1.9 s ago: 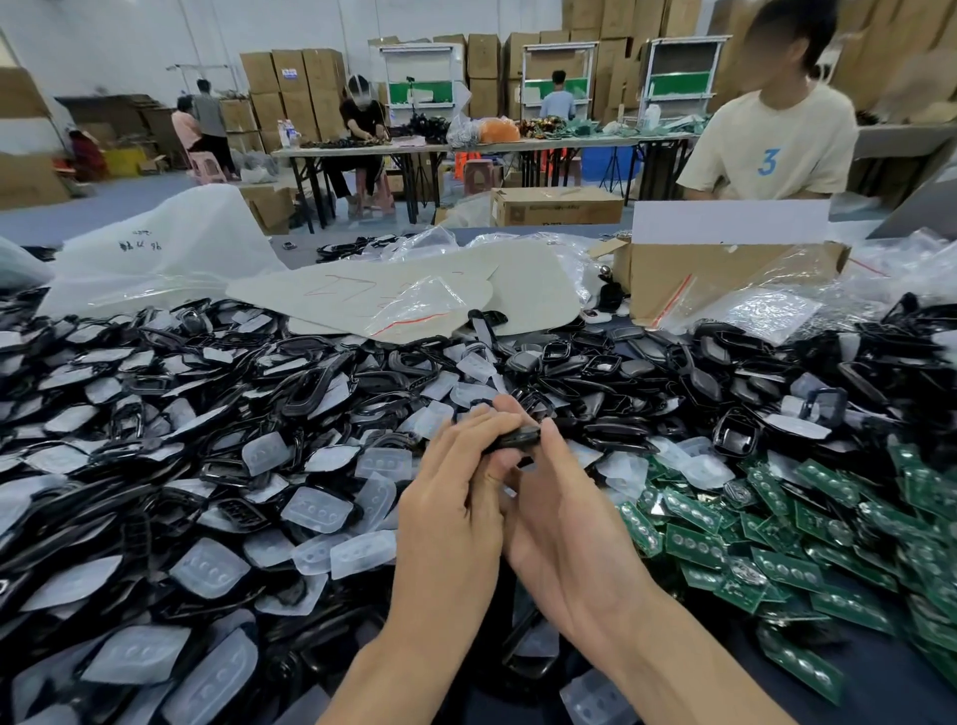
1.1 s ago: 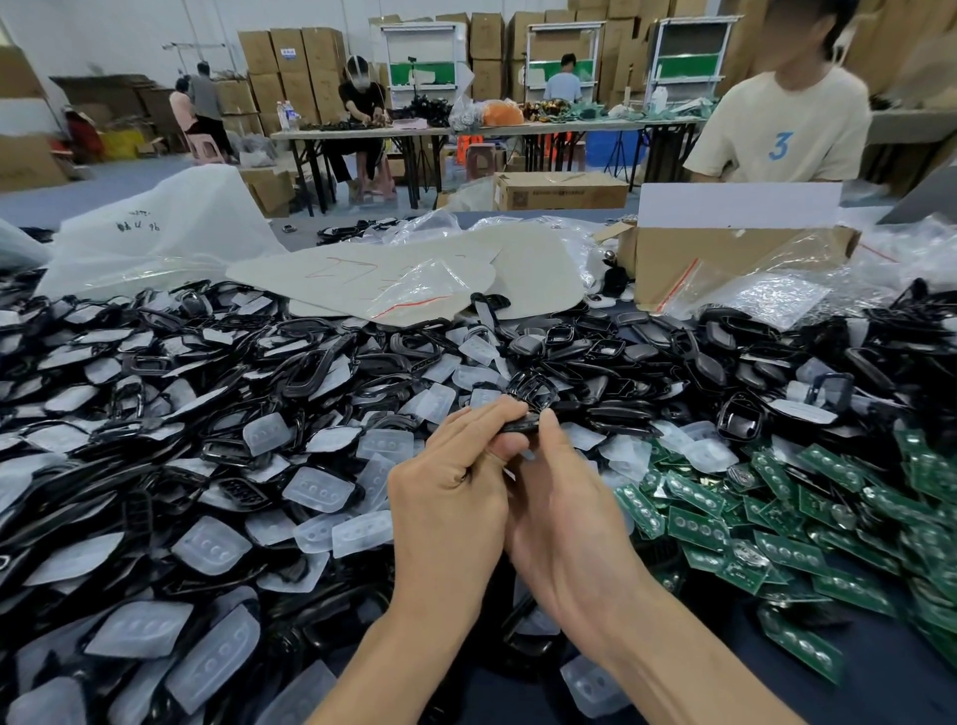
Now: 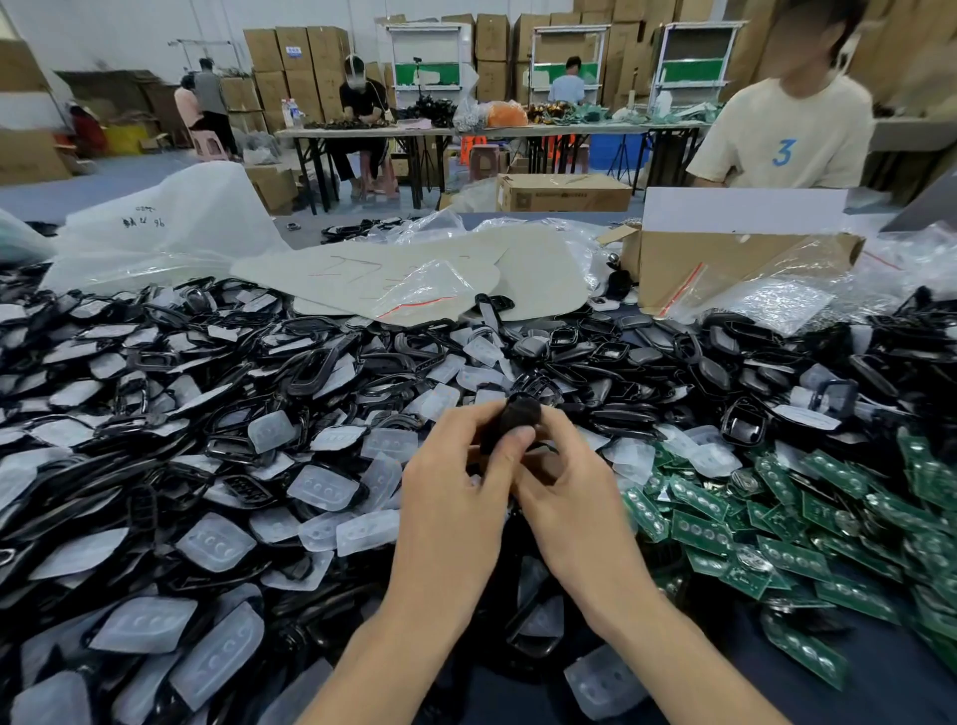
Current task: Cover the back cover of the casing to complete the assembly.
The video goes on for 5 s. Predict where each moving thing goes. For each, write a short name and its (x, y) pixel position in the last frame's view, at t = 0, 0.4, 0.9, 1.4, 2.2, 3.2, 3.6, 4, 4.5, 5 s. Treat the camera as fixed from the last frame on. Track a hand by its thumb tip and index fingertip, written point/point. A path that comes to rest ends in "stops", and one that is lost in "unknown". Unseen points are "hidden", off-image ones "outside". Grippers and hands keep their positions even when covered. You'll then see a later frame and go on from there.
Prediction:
black assembled remote control: (511, 423) (514, 421) (514, 423) (512, 408) (513, 428) (523, 418) (532, 418) (574, 418) outside hidden
left hand: (520, 429)/(527, 409) (506, 431)/(520, 394) (479, 436)/(518, 402) (509, 420)/(509, 389) (497, 439)/(505, 428) (496, 428)/(502, 422) (534, 429)/(535, 390) (551, 446)/(540, 417) outside unknown
right hand: (497, 455)/(489, 413) (535, 402)/(485, 408) (531, 407)/(496, 410) (530, 416)/(509, 386) (528, 434)/(517, 424) (536, 422)/(524, 398) (550, 415)/(511, 395) (596, 410)/(560, 391) outside unknown

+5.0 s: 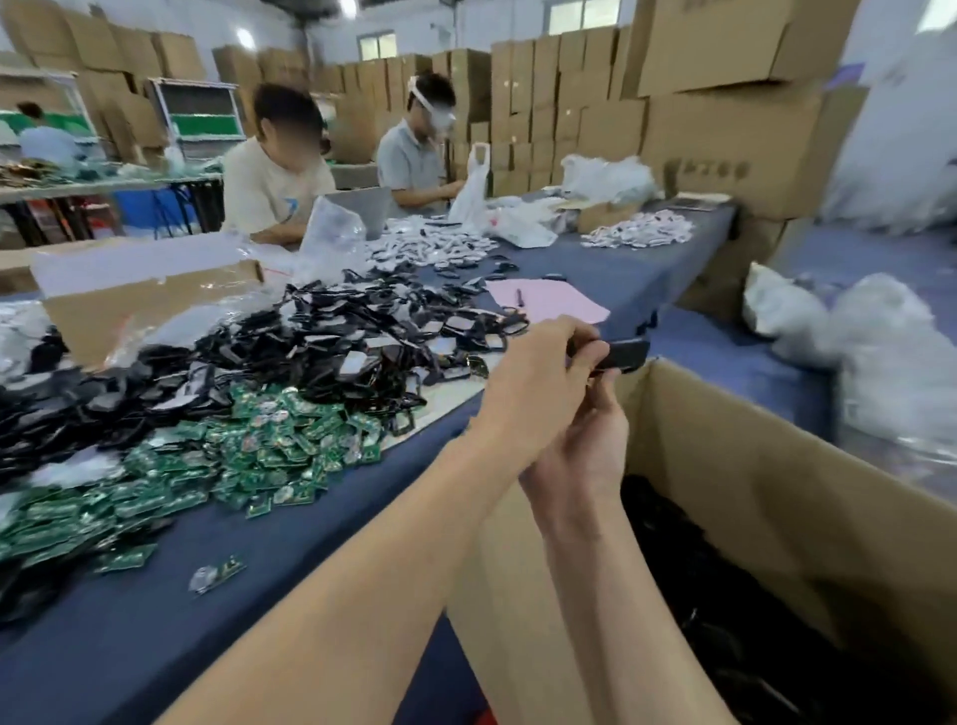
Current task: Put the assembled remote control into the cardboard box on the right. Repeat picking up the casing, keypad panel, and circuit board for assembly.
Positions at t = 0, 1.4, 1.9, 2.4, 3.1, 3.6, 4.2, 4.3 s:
left hand: (599, 342)/(600, 338) outside outside outside outside outside outside outside
right hand: (596, 369)/(561, 347) outside outside outside outside outside stops

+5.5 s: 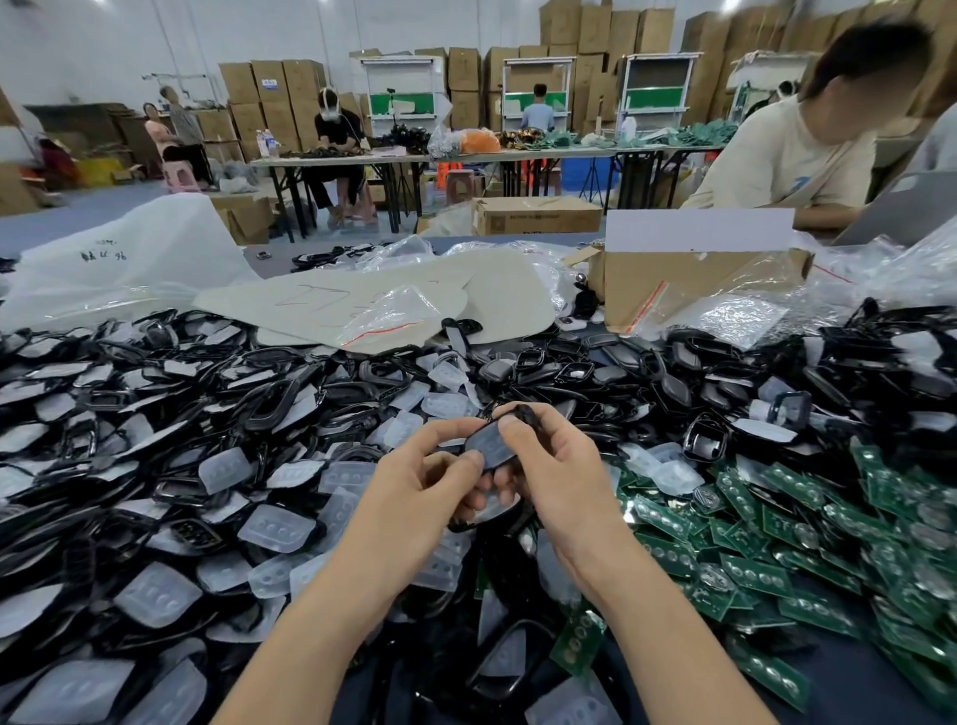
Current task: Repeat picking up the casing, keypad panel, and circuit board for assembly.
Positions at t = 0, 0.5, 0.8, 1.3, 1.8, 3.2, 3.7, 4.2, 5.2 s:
black front casing with translucent keypad: (492, 444) (487, 482) (477, 496) stops
green circuit board: hidden hidden hidden hidden hidden (468, 430) (499, 436) stops
black back cover: hidden hidden hidden hidden hidden (606, 425) (537, 431) (513, 430) (504, 433)
left hand: (477, 453)/(489, 428) (462, 466)/(491, 457) (494, 448)/(461, 409) outside (901, 547)/(913, 512) (470, 425)/(468, 421) (489, 429)/(484, 415) (488, 427)/(480, 425) (491, 422)/(472, 426)
right hand: (500, 422)/(485, 426) (530, 396)/(527, 378) (640, 376)/(635, 350) (926, 337)/(907, 311) (845, 362)/(824, 348) (599, 402)/(586, 390) (543, 444)/(539, 401) (522, 454)/(512, 404) (508, 457)/(499, 412)

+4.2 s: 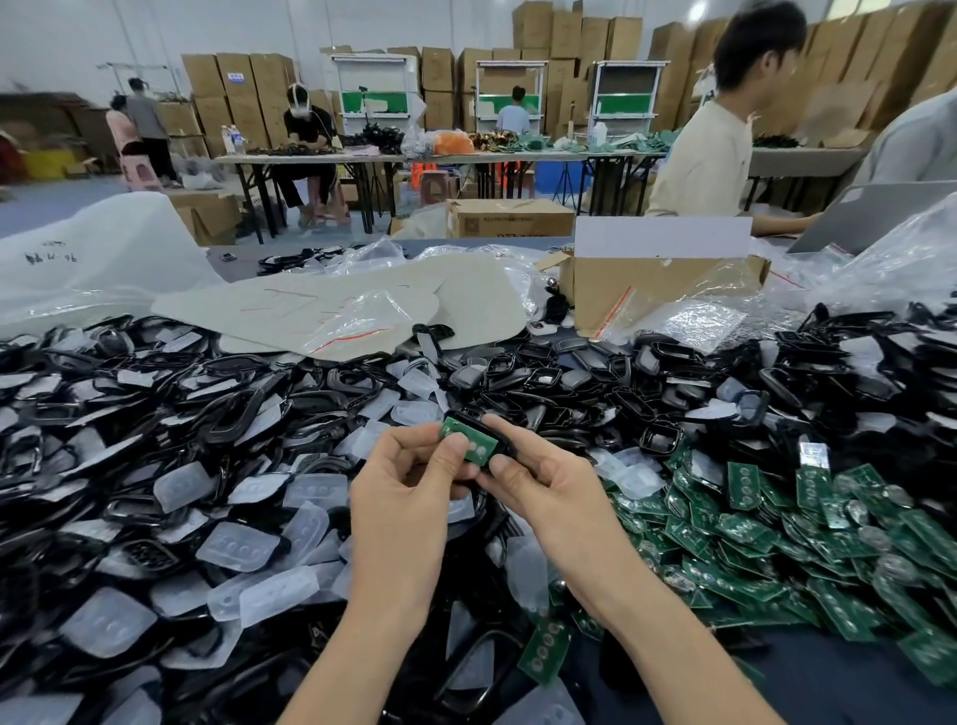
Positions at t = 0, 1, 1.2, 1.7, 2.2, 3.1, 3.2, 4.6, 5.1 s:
black front casing with translucent keypad: (447, 506) (447, 506) (447, 506) (447, 506) (447, 506) (465, 487) (459, 466) (479, 461) (480, 457)
green circuit board: (470, 441) (469, 443) (472, 443) (510, 434) (527, 426) (552, 443) (552, 452) hidden hidden
black back cover: (481, 439) (472, 443) (473, 443) (510, 441) (527, 435) (550, 452) (550, 458) (518, 476) (511, 466)
left hand: (456, 438)/(448, 435) (459, 433)/(440, 438) (462, 436)/(454, 425) (380, 407)/(398, 397) (324, 421)/(335, 424) (456, 493)/(458, 483) (458, 479)/(454, 471) (450, 447)/(473, 449) (471, 450)/(464, 460)
right hand: (491, 463)/(480, 414) (476, 468)/(467, 423) (477, 463)/(468, 425) (499, 446)/(492, 432) (517, 432)/(509, 424) (538, 445)/(543, 414) (540, 448)/(530, 416) (495, 440)/(471, 456) (489, 444)/(470, 452)

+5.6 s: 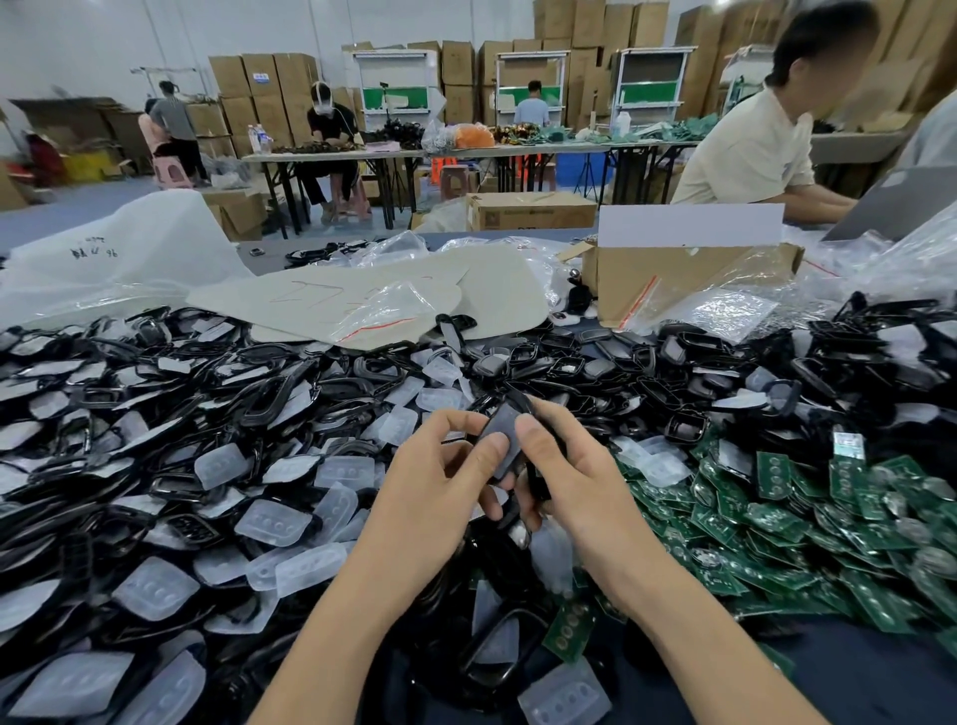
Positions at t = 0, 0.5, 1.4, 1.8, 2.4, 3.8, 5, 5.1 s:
black front casing with translucent keypad: (502, 435) (464, 408) (475, 404) (495, 423) (497, 424) (502, 422) (526, 433) (526, 432)
green circuit board: hidden (545, 429) (525, 446) (533, 437) (532, 439) (527, 435) hidden hidden
black back cover: (538, 456) (539, 438) (530, 448) (533, 440) stops
left hand: (498, 435)/(495, 436) (460, 406)/(455, 408) (470, 411)/(459, 405) (493, 427)/(480, 432) (500, 433)/(482, 432) (504, 442)/(489, 438) (528, 450)/(519, 439) (529, 449)/(521, 437)
right hand: (518, 419)/(497, 406) (526, 423)/(536, 391) (499, 453)/(492, 429) (512, 435)/(499, 442) (509, 437)/(503, 451) (517, 426)/(486, 445) (546, 409)/(498, 432) (545, 409)/(498, 433)

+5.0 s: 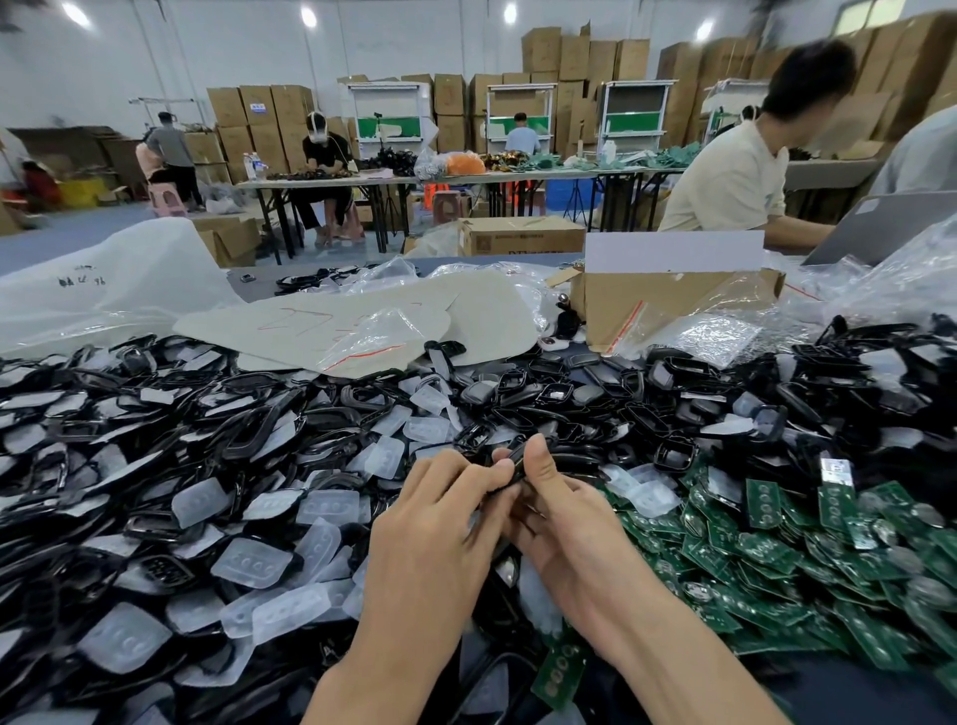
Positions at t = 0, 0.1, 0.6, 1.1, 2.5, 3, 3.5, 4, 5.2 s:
black front casing with translucent keypad: (510, 465) (510, 465) (529, 447) (524, 445) (506, 457) (498, 453) (495, 460) stops
black back cover: (517, 472) (517, 472) (532, 454) (529, 452) (509, 464) (501, 461) stops
left hand: (512, 483)/(504, 471) (513, 482)/(506, 468) (491, 450)/(504, 480) (486, 450)/(517, 468) (486, 468)/(495, 457) (487, 464)/(491, 442) (508, 470)/(501, 445) (491, 474)/(497, 455) (502, 466)/(515, 422)
right hand: (530, 440)/(482, 464) (528, 441)/(482, 465) (525, 433)/(491, 438) (507, 446)/(485, 426) (500, 471)/(495, 451) (538, 437)/(487, 425) (525, 454)/(478, 434) (514, 451)/(480, 429) (524, 449)/(494, 431)

